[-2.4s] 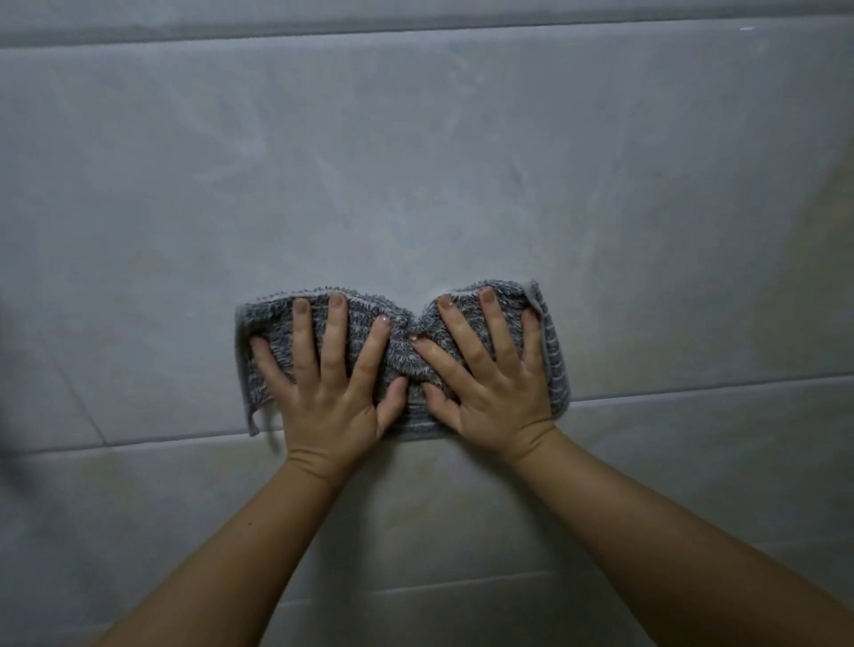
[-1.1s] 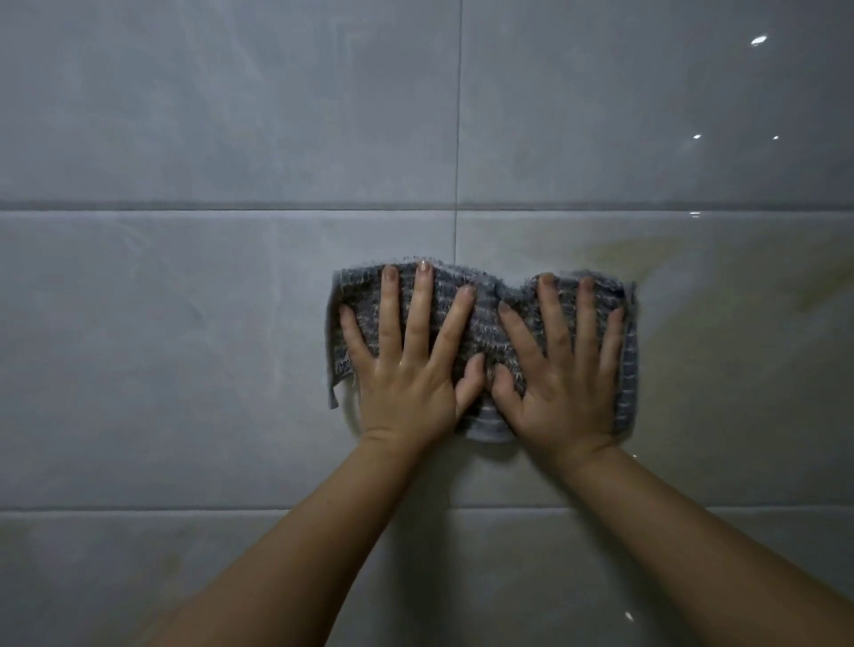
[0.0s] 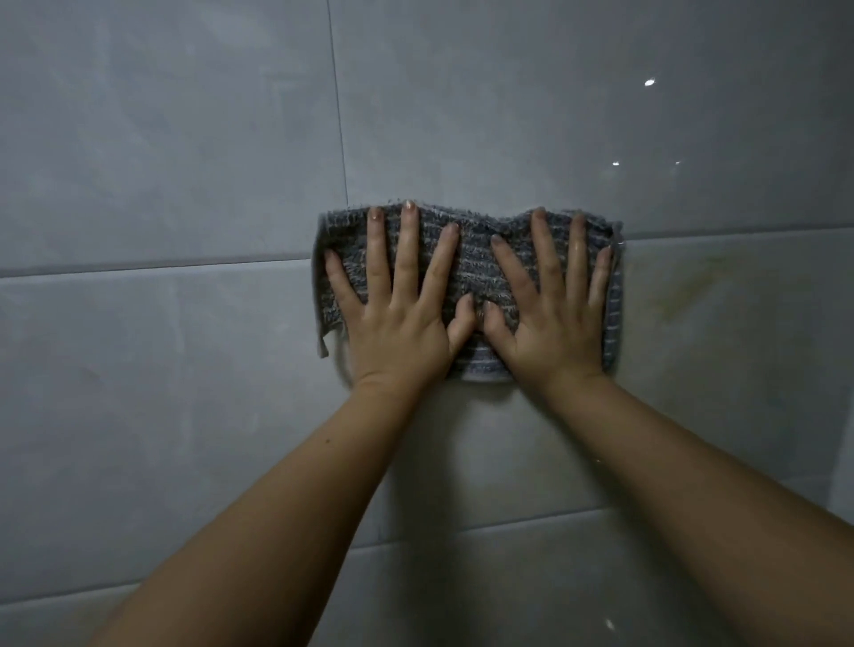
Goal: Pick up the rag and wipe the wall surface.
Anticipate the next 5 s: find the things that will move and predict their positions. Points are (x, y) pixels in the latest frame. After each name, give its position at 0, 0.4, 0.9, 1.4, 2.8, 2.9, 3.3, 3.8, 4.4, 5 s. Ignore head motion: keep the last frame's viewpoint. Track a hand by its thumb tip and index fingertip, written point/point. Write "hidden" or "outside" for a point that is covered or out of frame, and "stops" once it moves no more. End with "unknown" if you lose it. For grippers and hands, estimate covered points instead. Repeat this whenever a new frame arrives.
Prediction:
gray striped rag: (470, 291) (528, 375) (593, 368) (665, 318) (777, 305) (768, 317) (678, 373) (544, 423) (432, 481) (624, 458)
left hand: (463, 292)/(444, 228) (524, 370)/(513, 312) (587, 366)/(579, 313) (655, 329)/(650, 276) (774, 307)/(768, 260) (767, 321)/(762, 272) (676, 372)/(674, 326) (529, 425)/(521, 374) (434, 485)/(418, 434) (627, 463)/(620, 417)
right hand: (493, 300)/(504, 236) (538, 373)/(543, 321) (600, 368)/(608, 317) (679, 322)/(685, 275) (787, 305)/(794, 261) (781, 319)/(786, 274) (691, 373)/(694, 332) (552, 423)/(553, 382) (456, 479)/(445, 441) (642, 459)/(636, 424)

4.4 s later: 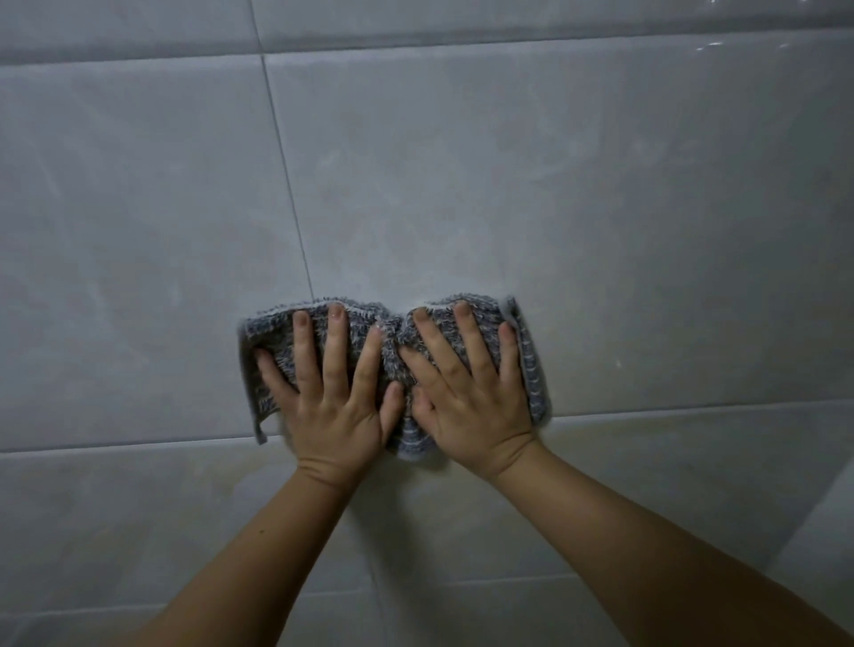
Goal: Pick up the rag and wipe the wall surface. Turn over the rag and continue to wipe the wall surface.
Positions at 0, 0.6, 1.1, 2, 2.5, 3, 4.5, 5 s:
gray striped rag: (395, 374) (633, 363) (821, 334) (805, 343) outside (794, 372) (704, 532) (627, 483)
left hand: (399, 377)/(376, 320) (635, 369)/(638, 314) (804, 344)/(822, 284) (797, 347)/(824, 287) outside (803, 389)/(810, 324) (685, 503)/(652, 481) (492, 432)/(504, 411)
right hand: (427, 373)/(415, 330) (656, 366)/(658, 325) (826, 336)/(846, 288) (805, 349)/(829, 293) outside outside/(834, 326) (721, 397)/(700, 418) (718, 425)/(735, 427)

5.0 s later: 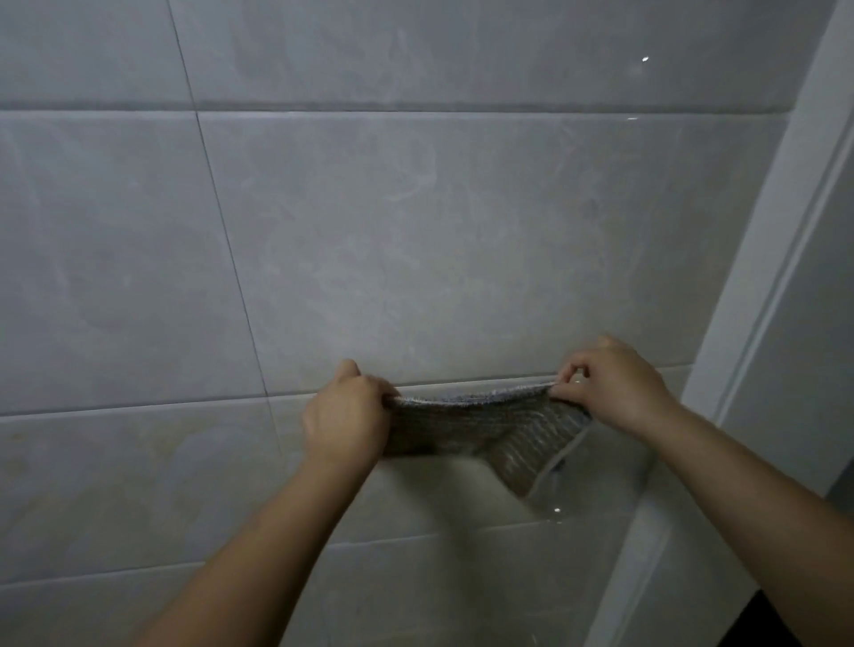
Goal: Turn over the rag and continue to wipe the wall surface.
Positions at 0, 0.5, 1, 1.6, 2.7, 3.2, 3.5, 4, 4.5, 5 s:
gray striped rag: (483, 427) (473, 401) (472, 400) (422, 399) (348, 428) (358, 448) (395, 447) (486, 422) (558, 407) (601, 392)
left hand: (383, 391)/(397, 377) (397, 377)/(389, 405) (432, 419)/(420, 377) (398, 421)/(382, 376) (326, 436)/(309, 391) (342, 453)/(322, 409) (383, 458)/(371, 414) (479, 435)/(469, 389) (553, 415)/(546, 370) (599, 393)/(602, 356)
right hand: (548, 382)/(559, 383) (517, 372)/(532, 375) (489, 395)/(492, 360) (437, 394)/(444, 365) (355, 435)/(360, 393) (371, 445)/(370, 407) (409, 446)/(412, 412) (502, 427)/(514, 393) (566, 413)/(585, 375) (605, 404)/(626, 356)

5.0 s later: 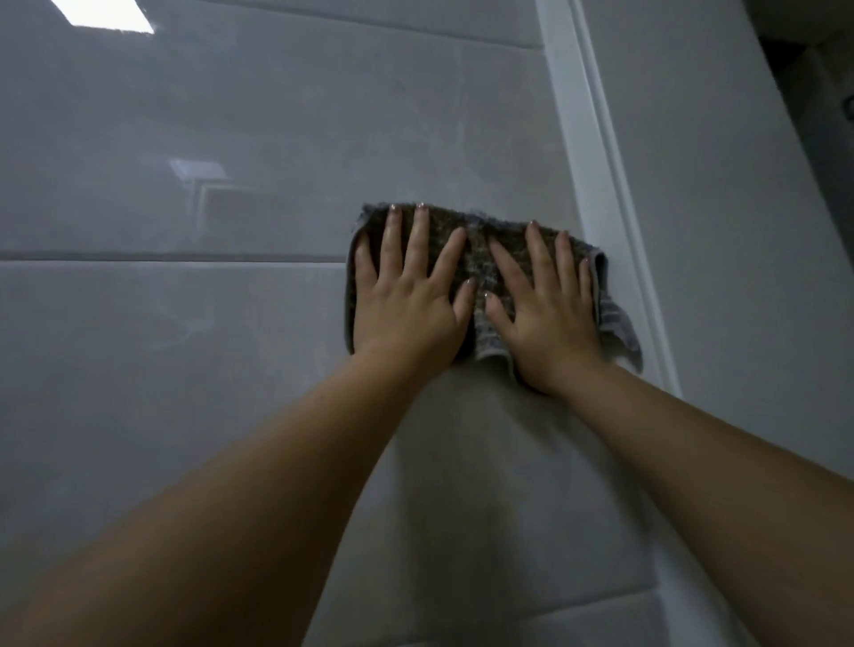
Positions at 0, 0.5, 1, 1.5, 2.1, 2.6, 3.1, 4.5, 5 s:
gray striped rag: (480, 293) (482, 368) (278, 409) (23, 485) (115, 579) (400, 499) (507, 501) outside outside
left hand: (470, 276)/(454, 219) (467, 358)/(457, 290) (231, 399)/(230, 320) outside (82, 578)/(72, 479) (387, 491)/(371, 406) (491, 499)/(473, 419) outside outside
right hand: (487, 298)/(493, 240) (489, 371)/(507, 311) (293, 413)/(312, 337) (52, 487)/(79, 396) (148, 582)/(149, 491) (430, 496)/(433, 423) (528, 508)/(540, 434) outside outside

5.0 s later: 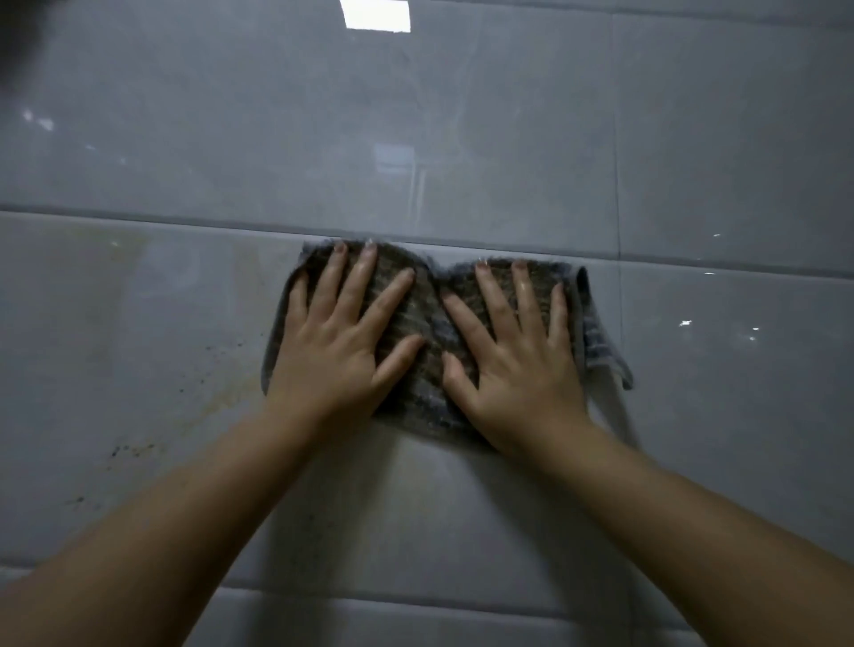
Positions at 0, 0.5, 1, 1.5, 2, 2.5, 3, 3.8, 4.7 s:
gray striped rag: (432, 347) (416, 302) (438, 335) (447, 353) (324, 297) (215, 312) (103, 352) outside outside
left hand: (420, 340)/(408, 275) (392, 291)/(380, 224) (405, 339)/(382, 270) (405, 361)/(385, 290) (278, 289)/(284, 225) (175, 307)/(186, 242) (62, 336)/(72, 269) outside outside
right hand: (456, 361)/(460, 296) (427, 306)/(440, 243) (441, 336)/(441, 267) (448, 360)/(453, 290) (307, 299)/(338, 240) (206, 321)/(240, 258) (92, 347)/(131, 282) outside/(20, 307) outside

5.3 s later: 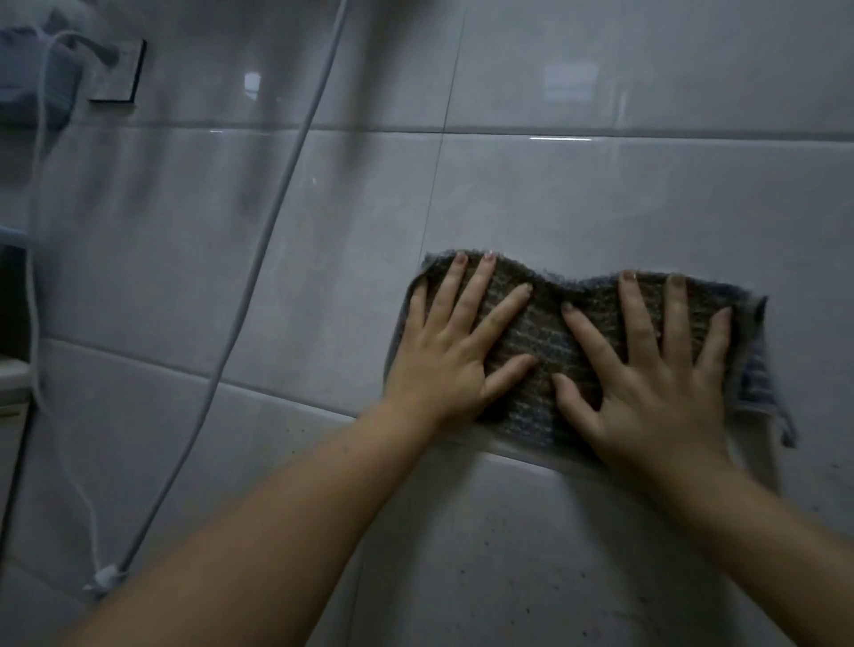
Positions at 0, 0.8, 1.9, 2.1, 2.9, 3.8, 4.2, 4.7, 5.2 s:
gray striped rag: (560, 363) (705, 347) outside outside outside outside outside outside outside
left hand: (524, 351)/(513, 283) (667, 339)/(646, 267) outside outside outside outside outside outside/(846, 546) outside/(645, 559)
right hand: (562, 370)/(581, 298) (715, 359)/(732, 286) outside outside outside outside outside outside outside/(710, 597)

